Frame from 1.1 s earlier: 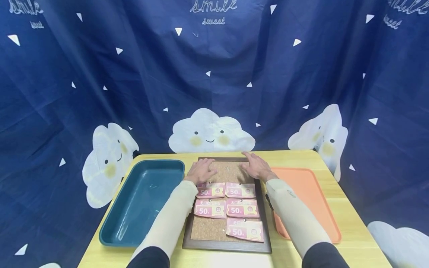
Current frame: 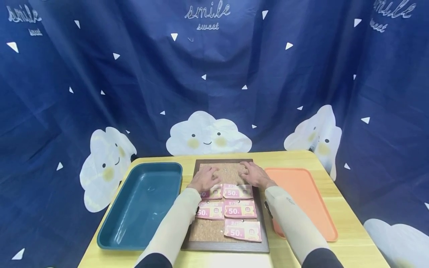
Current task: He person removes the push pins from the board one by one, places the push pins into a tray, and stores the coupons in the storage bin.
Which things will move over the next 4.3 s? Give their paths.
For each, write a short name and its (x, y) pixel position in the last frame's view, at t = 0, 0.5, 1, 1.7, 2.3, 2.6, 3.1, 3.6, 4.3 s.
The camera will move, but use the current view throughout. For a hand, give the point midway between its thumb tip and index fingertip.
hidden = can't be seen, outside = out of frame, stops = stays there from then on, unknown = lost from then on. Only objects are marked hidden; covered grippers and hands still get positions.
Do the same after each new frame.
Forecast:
left hand: (219, 174) (221, 178) (222, 181) (225, 182) (228, 187) (228, 187) stops
right hand: (239, 168) (238, 173) (237, 176) (235, 179) (236, 184) stops

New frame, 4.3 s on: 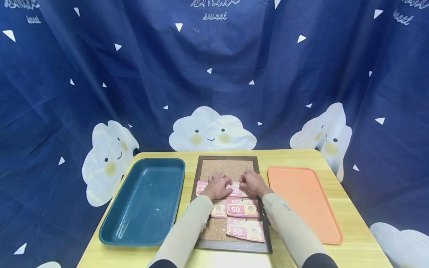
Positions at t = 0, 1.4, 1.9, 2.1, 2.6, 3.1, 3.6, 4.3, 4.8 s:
pink 50 coupon: (237, 190) (237, 190) (239, 188) (238, 186) (238, 185) (235, 183) (233, 179) (228, 177) (221, 173)
small metal push pin: (240, 182) (240, 182) (243, 179) (243, 178) (245, 177) (247, 176) (251, 176) (255, 177) (258, 177)
left hand: (231, 189) (230, 189) (231, 186) (230, 185) (228, 183) (225, 179) (222, 175) (216, 172) (210, 169)
right hand: (241, 186) (240, 185) (243, 181) (243, 180) (246, 180) (248, 178) (252, 176) (257, 177) (259, 177)

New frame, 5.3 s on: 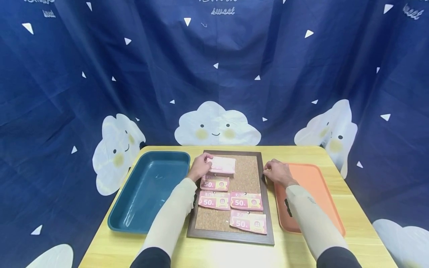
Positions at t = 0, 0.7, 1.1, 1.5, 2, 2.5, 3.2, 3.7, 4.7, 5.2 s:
pink 50 coupon: (222, 165) (212, 162) (209, 162) (205, 162) (199, 161) (195, 162) (188, 160) (185, 161) (177, 166) (177, 165)
small metal push pin: (264, 172) (267, 174) (268, 174) (270, 174) (273, 175) (275, 176) stops
left hand: (210, 161) (201, 158) (197, 158) (192, 159) (187, 160) (182, 162) (176, 165) (173, 167) (166, 173) (167, 174)
right hand: (265, 172) (268, 174) (268, 174) (271, 174) (274, 175) (277, 176) stops

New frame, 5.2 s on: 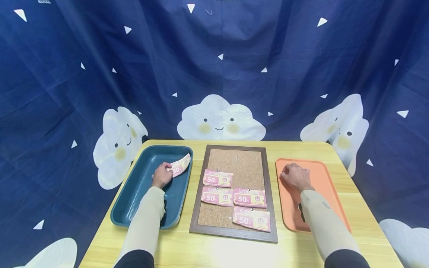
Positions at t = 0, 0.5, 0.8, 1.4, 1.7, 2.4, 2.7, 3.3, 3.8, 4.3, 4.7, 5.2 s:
left hand: (169, 170) (169, 168) (170, 166) (176, 163) (178, 162) (185, 159) (188, 158) (192, 156) (196, 154) (199, 152) (204, 153) (208, 158)
right hand: (284, 174) (283, 173) (282, 172) (278, 167) (276, 165) (270, 163) (267, 162) (262, 162) (257, 161) (252, 163) (249, 163) (244, 164)

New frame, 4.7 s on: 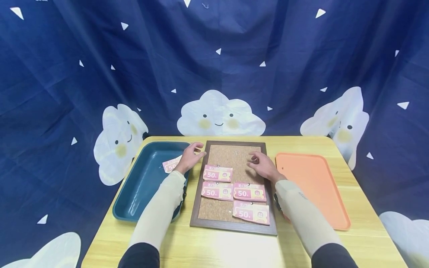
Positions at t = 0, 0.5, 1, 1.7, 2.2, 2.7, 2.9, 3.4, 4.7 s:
left hand: (203, 149) (208, 154) (210, 159) (212, 168) (214, 170) stops
right hand: (248, 159) (244, 159) (238, 161) (230, 163) (226, 164) (222, 167) (220, 166) (218, 166) (216, 166)

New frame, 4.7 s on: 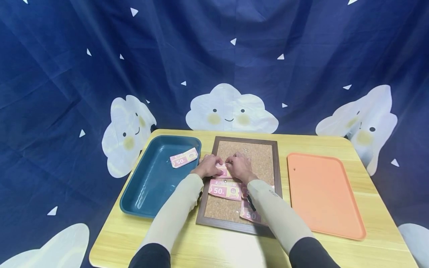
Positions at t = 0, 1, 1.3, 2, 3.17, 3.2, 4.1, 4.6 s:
right hand: (225, 164) (225, 164) (225, 164) (225, 164) (226, 163) (226, 163) (229, 161) (233, 159)

